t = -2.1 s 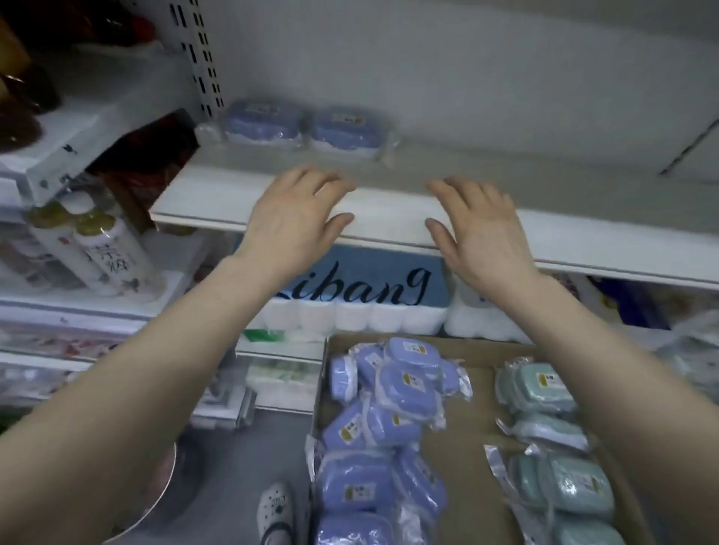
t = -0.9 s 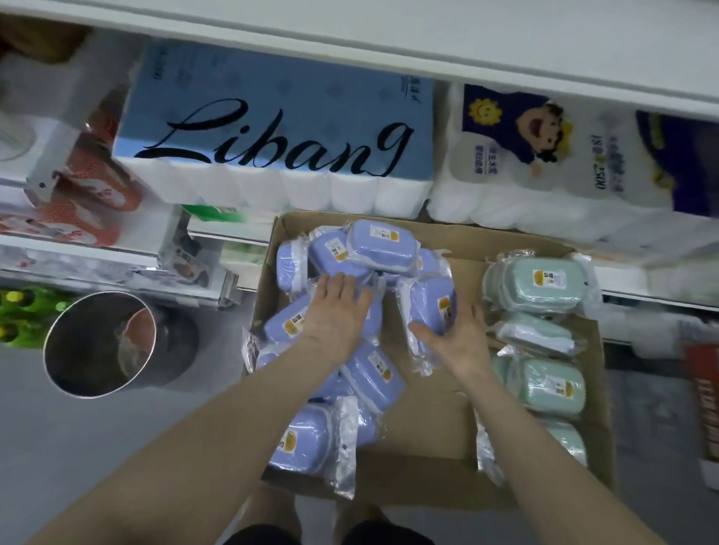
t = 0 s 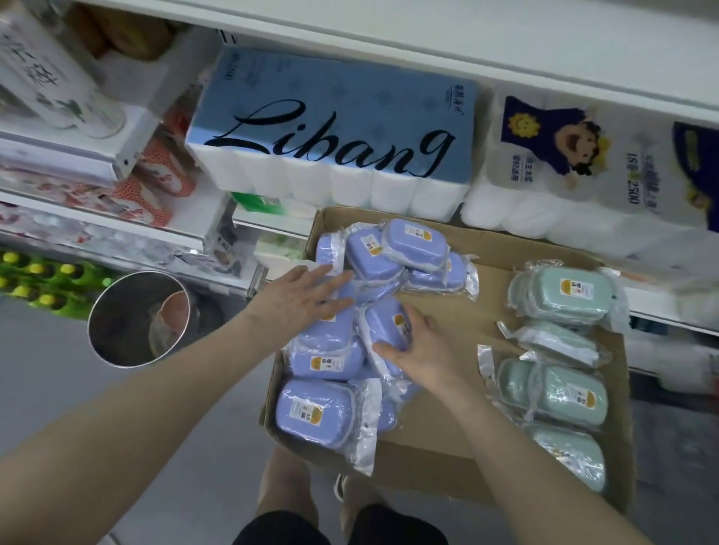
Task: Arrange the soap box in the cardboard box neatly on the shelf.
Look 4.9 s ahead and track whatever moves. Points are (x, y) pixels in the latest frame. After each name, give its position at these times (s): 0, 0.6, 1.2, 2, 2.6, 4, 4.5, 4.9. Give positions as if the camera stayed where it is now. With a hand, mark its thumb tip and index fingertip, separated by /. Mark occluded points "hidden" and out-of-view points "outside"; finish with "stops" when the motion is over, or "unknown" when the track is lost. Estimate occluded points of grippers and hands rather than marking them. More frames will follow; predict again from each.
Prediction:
wrapped purple soap box: (388, 326) (432, 273) (393, 69) outside outside outside stops
wrapped purple soap box: (335, 294) (344, 289) (201, 67) outside outside outside stops
left hand: (304, 308)/(357, 290) (329, 331)/(340, 257) (249, 154)/(179, 11) outside outside outside (297, 319)/(305, 282) (315, 402)/(329, 357)
right hand: (376, 342)/(404, 301) (420, 295)/(447, 244) (376, 132)/(419, 14) outside outside outside (395, 281)/(400, 227) (407, 361)/(425, 329)

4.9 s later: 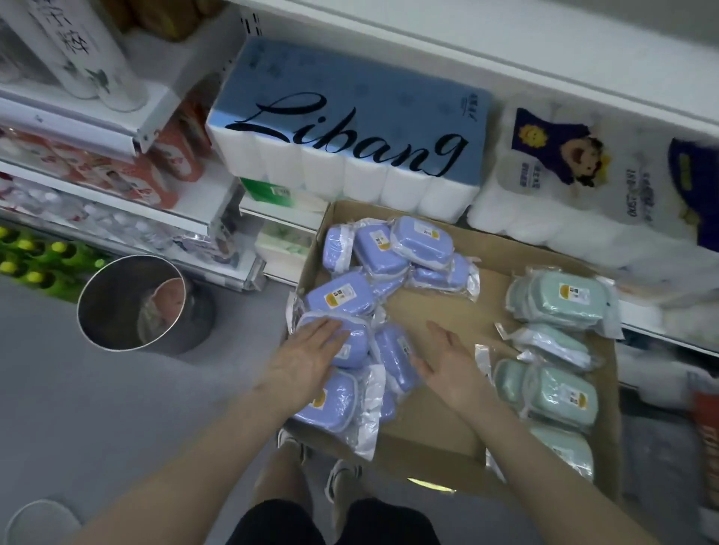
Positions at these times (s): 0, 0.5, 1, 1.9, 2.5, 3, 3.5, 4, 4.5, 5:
wrapped purple soap box: (343, 340) (348, 337) (360, 302) (348, 285) (268, 90) outside outside outside outside outside
wrapped purple soap box: (397, 355) (401, 348) (437, 344) (441, 313) (460, 106) outside outside outside outside outside
left hand: (318, 388)/(334, 344) (317, 353)/(355, 304) (348, 335)/(348, 275) (343, 317)/(330, 253) (269, 165)/(205, 45) outside outside outside outside outside
right hand: (412, 352)/(429, 324) (398, 366)/(421, 328) (426, 344)/(465, 334) (443, 349)/(458, 297) (451, 169)/(500, 27) outside outside outside outside outside

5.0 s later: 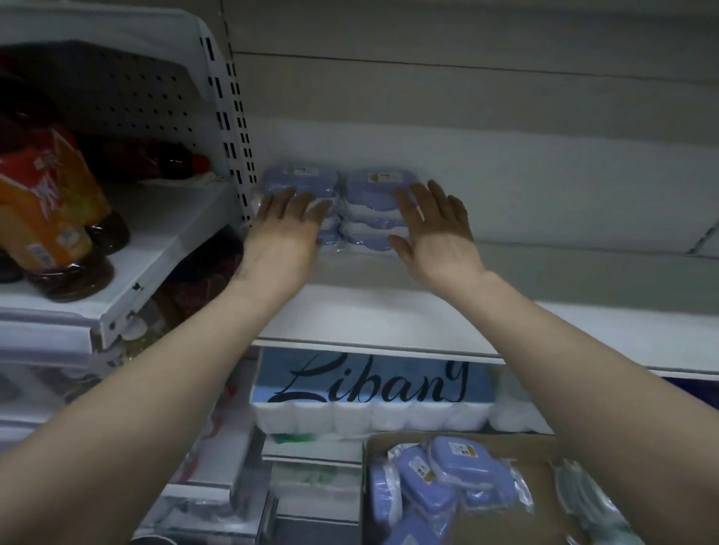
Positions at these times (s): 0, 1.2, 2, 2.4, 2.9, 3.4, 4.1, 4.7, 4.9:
wrapped purple soap box: (410, 532) (410, 532) outside outside outside (508, 524) (436, 299) (410, 195) (384, 163)
wrapped purple soap box: hidden outside outside outside outside outside (317, 339) (302, 157) (304, 160)
left hand: (307, 245)/(317, 208) outside outside outside outside outside (322, 379)/(287, 295) (280, 175)/(306, 113) (279, 173)/(312, 137)
right hand: (393, 237)/(402, 202) outside outside/(531, 544) outside outside outside/(517, 482) (438, 339)/(460, 259) (411, 226)/(424, 164) (390, 190)/(399, 134)

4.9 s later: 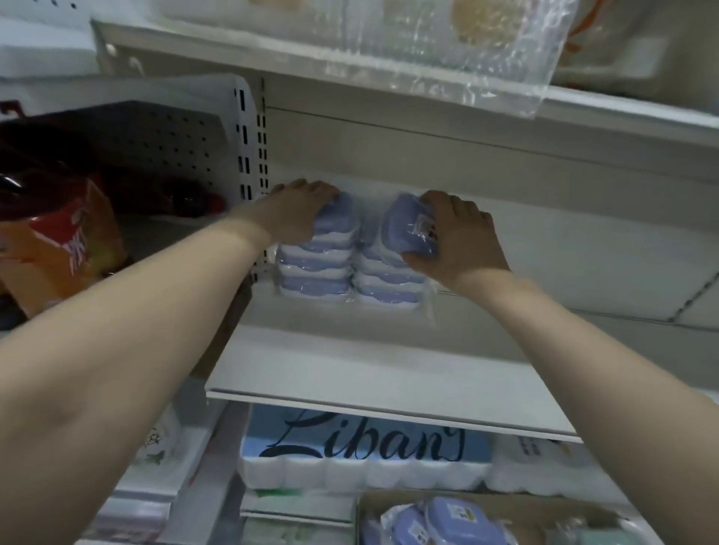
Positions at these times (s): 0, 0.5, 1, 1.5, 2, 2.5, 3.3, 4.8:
wrapped purple soap box: (409, 227) (394, 219) (394, 218) (407, 223) stops
wrapped purple soap box: outside outside outside outside outside outside outside (486, 372)
wrapped purple soap box: outside outside outside outside outside outside outside (349, 386)
left hand: (301, 224)/(336, 192) (320, 258)/(327, 203) (308, 248)/(330, 201) (356, 291)/(360, 253) (438, 524)/(427, 473) outside outside (346, 405)/(317, 331)
right hand: (412, 253)/(425, 201) (397, 237)/(400, 214) (394, 252)/(399, 210) (435, 285)/(440, 245) (533, 533)/(527, 474) outside outside (472, 391)/(491, 336)

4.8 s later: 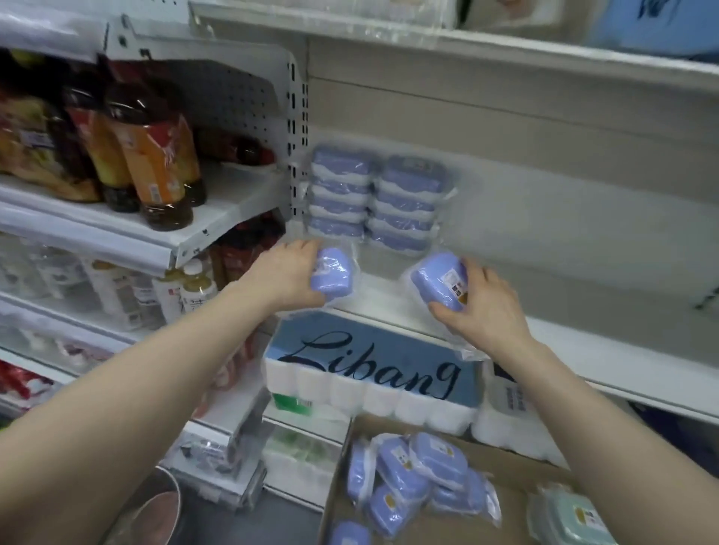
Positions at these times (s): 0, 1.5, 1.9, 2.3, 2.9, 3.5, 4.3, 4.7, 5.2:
wrapped purple soap box: (440, 281) (380, 251) (380, 253) (384, 255) (385, 262) stops
wrapped purple soap box: (329, 272) (330, 245) (336, 244) (337, 243) (331, 250) stops
wrapped purple soap box: (349, 535) (349, 535) (349, 535) (349, 535) (349, 535) outside outside outside outside
wrapped purple soap box: (361, 470) (361, 470) (361, 470) (361, 470) (361, 470) (361, 470) outside outside outside
left hand: (330, 295)/(318, 241) (326, 253)/(341, 230) (332, 253)/(344, 228) (325, 261)/(339, 240) (363, 386)/(372, 355) outside outside outside outside
right hand: (434, 303)/(462, 267) (385, 270)/(385, 236) (386, 270)/(388, 243) (395, 273)/(395, 247) (448, 380)/(445, 343) (418, 534)/(402, 481) outside outside outside

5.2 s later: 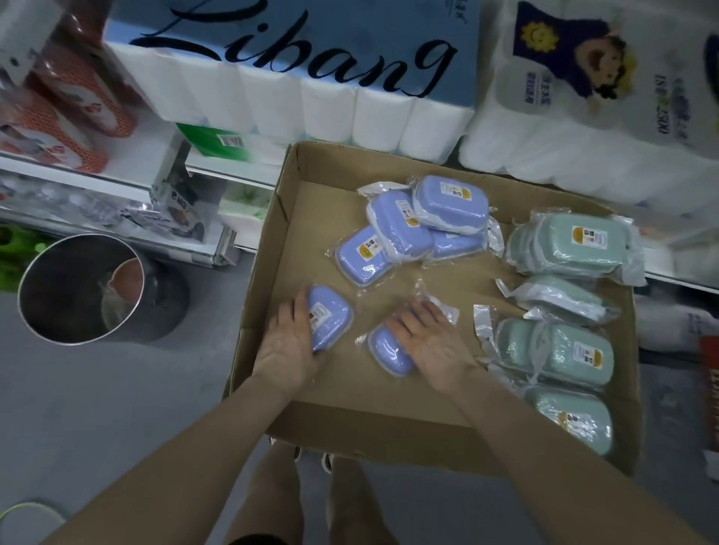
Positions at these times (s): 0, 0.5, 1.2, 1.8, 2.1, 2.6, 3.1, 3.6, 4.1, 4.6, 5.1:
wrapped purple soap box: (322, 318) (316, 284) hidden hidden hidden outside hidden hidden hidden hidden hidden
wrapped purple soap box: (399, 343) (433, 261) outside outside outside outside hidden hidden hidden hidden hidden
wrapped purple soap box: (399, 225) (399, 225) (399, 225) (399, 225) (399, 225) (399, 225) (399, 225) (399, 225) (399, 225) (394, 232) (392, 292)
wrapped purple soap box: (365, 255) (365, 255) (365, 255) (365, 255) (365, 255) (365, 255) (365, 255) (365, 255) (365, 255) (362, 261) (342, 327)
left hand: (325, 347)/(298, 282) (318, 319)/(291, 239) unknown
right hand: (428, 362)/(399, 322) (439, 308)/(465, 233) unknown

